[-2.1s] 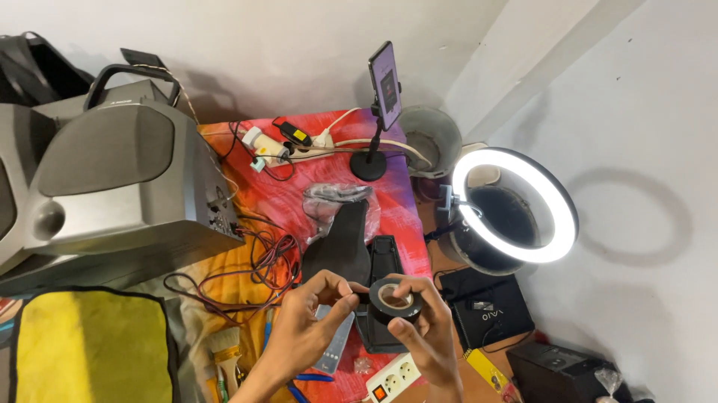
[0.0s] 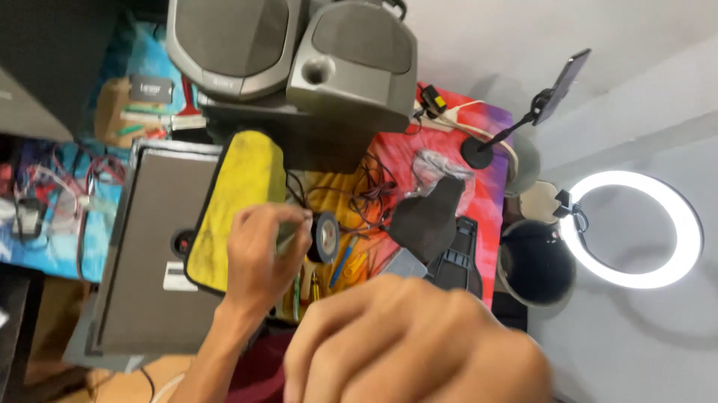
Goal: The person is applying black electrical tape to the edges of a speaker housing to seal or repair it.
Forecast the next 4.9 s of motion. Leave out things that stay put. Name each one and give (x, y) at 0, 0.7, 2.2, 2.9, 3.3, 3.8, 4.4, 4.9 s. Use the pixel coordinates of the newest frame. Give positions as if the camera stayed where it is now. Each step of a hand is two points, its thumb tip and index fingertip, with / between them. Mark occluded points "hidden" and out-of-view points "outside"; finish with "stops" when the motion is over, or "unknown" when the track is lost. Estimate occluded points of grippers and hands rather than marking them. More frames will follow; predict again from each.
black electrical tape roll: (324, 237) (209, 279) outside outside outside outside outside (183, 402)
left hand: (307, 223)/(304, 223) (208, 257)/(201, 262) outside (99, 402)/(94, 400) (103, 397)/(77, 402) (76, 387)/outside (83, 377)/(47, 398) (87, 369)/(51, 392)

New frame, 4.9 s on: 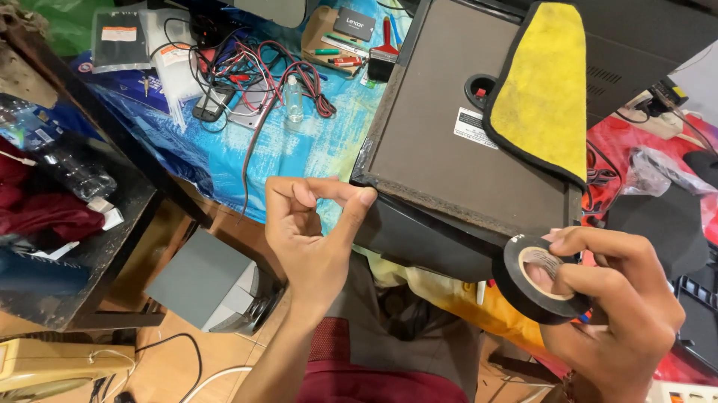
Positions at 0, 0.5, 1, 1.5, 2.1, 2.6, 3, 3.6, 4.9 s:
black electrical tape roll: (542, 279) (543, 274) (546, 279) (543, 277) (544, 276) (545, 275) (544, 274) (546, 272) (566, 282)
left hand: (364, 191)/(310, 208) (368, 193)/(316, 209) (372, 204)/(320, 221) (374, 196)/(323, 214) (372, 194)/(320, 211) (369, 193)/(316, 210) (371, 193)/(317, 210) (357, 183)/(319, 179) (381, 191)/(376, 185)
right hand: (536, 256)/(555, 284) (536, 251)/(558, 281) (538, 254)/(562, 283) (536, 251)/(561, 285) (535, 249)/(560, 282) (537, 248)/(556, 278) (538, 246)/(558, 279) (549, 242)/(565, 280) (588, 271)/(575, 286)

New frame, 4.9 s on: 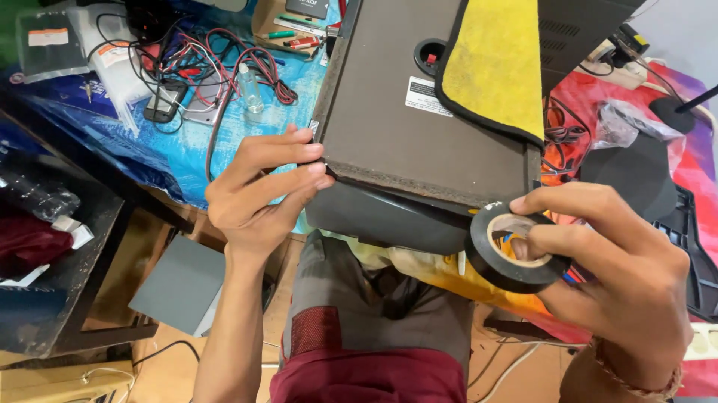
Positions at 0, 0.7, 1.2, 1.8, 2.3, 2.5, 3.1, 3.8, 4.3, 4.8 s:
black electrical tape roll: (518, 246) (539, 238) (582, 254) (592, 246) (589, 240) (587, 241) (585, 238) (584, 238) (576, 236) (576, 235)
left hand: (327, 176)/(318, 170) (319, 173)/(312, 187) (319, 170)/(305, 186) (325, 171)/(327, 152) (328, 169)/(327, 166) (327, 169)/(324, 167) (324, 169)/(324, 169) (324, 168)/(320, 166) (322, 177)/(337, 185) (314, 171)/(335, 173)
right hand: (542, 232)/(530, 249) (496, 255)/(539, 250) (517, 240)/(569, 260) (519, 235)/(577, 260) (517, 218)/(572, 248) (516, 214)/(566, 243) (516, 210)/(566, 240) (515, 211)/(565, 239) (511, 211)/(562, 243) (512, 211)/(562, 245)

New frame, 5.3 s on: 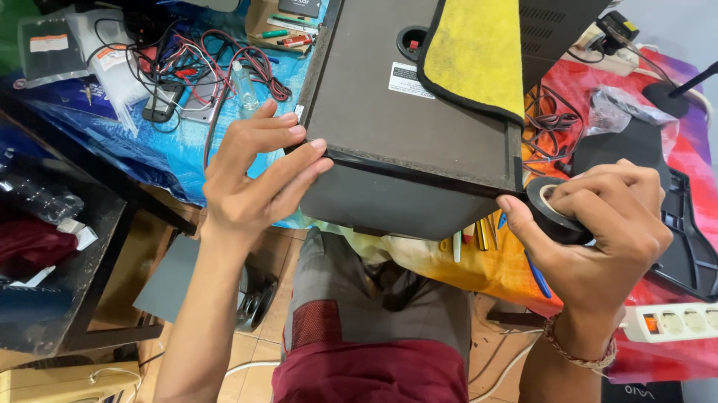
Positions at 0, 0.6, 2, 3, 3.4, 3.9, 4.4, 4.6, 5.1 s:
black electrical tape roll: (559, 209) (561, 207) (582, 199) (582, 199) (580, 198) (582, 194) (582, 195) (588, 194) (589, 190)
left hand: (327, 157)/(319, 147) (330, 156)/(336, 157) (375, 167)/(380, 166) (424, 181)/(424, 177) (407, 166)/(406, 177) (439, 168)/(440, 174) (464, 169)/(455, 184) (482, 169)/(469, 181) (511, 182)/(509, 170)
right hand: (500, 188)/(549, 221) (497, 189)/(550, 219) (520, 186)/(574, 213) (519, 185)/(574, 211) (517, 187)/(573, 211) (520, 183)/(575, 206) (522, 186)/(577, 207) (525, 186)/(581, 206) (529, 182)/(586, 204)

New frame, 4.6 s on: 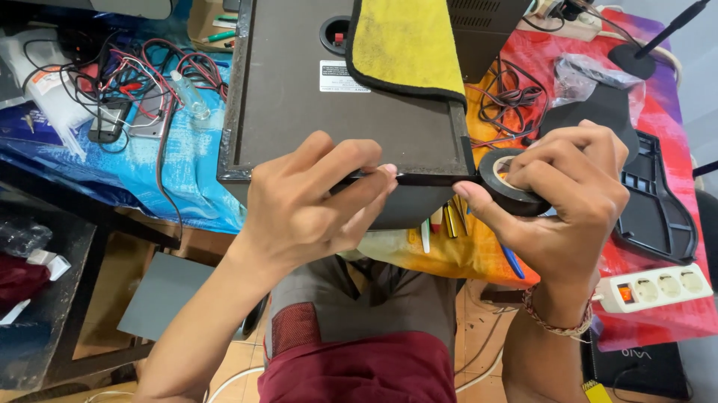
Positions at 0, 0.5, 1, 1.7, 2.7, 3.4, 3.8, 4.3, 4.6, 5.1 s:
black electrical tape roll: (514, 180) (514, 176) (517, 174) (517, 170) (515, 165) (514, 164) (513, 165) (515, 165) (516, 166) (525, 169)
left hand: (391, 169)/(380, 183) (420, 180)/(415, 168) (419, 172)/(410, 170) (425, 169)/(434, 172) (478, 158)/(467, 167) (313, 175)/(313, 168) (265, 177)/(259, 173) (450, 259)/(461, 234) (500, 246)/(500, 197) (523, 216)/(534, 185)
right hand: (452, 178)/(510, 193) (455, 174)/(514, 191) (456, 177)/(518, 193) (457, 172)/(514, 184) (483, 179)/(515, 179) (479, 176)/(513, 178) (482, 173)/(515, 178) (480, 180)/(515, 175) (480, 185)/(524, 174) (534, 200)/(545, 155)

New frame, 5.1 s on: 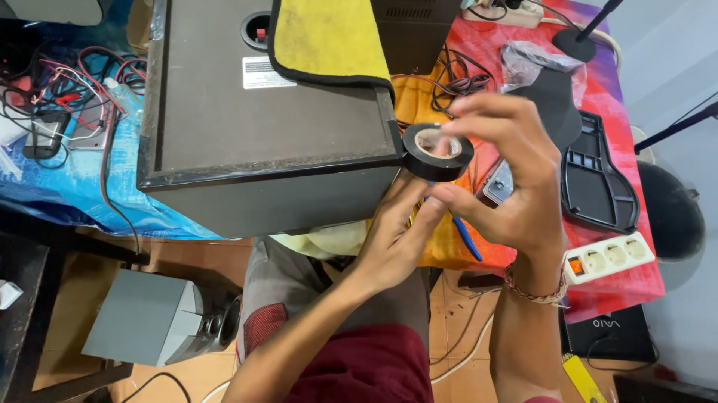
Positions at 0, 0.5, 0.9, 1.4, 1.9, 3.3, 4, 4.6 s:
black electrical tape roll: (436, 151) (434, 157) (437, 156) (439, 164) (444, 159) (443, 148) (452, 143) (452, 144)
blue-handled flush cutters: (466, 235) (466, 235) (473, 224) (461, 300) (385, 235) (516, 139) (521, 137) (516, 141)
left hand: (440, 197)/(455, 167) (464, 211)/(461, 161) (470, 210)/(469, 166) (452, 199)/(464, 182) (413, 217)/(394, 197) (393, 159)/(400, 159) (448, 198)/(442, 179) (453, 188)/(454, 189)
right hand: (441, 179)/(451, 136) (491, 201)/(488, 201) (459, 244)/(481, 218) (483, 331)/(422, 265) (394, 245)/(368, 215) (425, 172)/(477, 122) (429, 167)/(486, 124) (430, 169)/(485, 124)

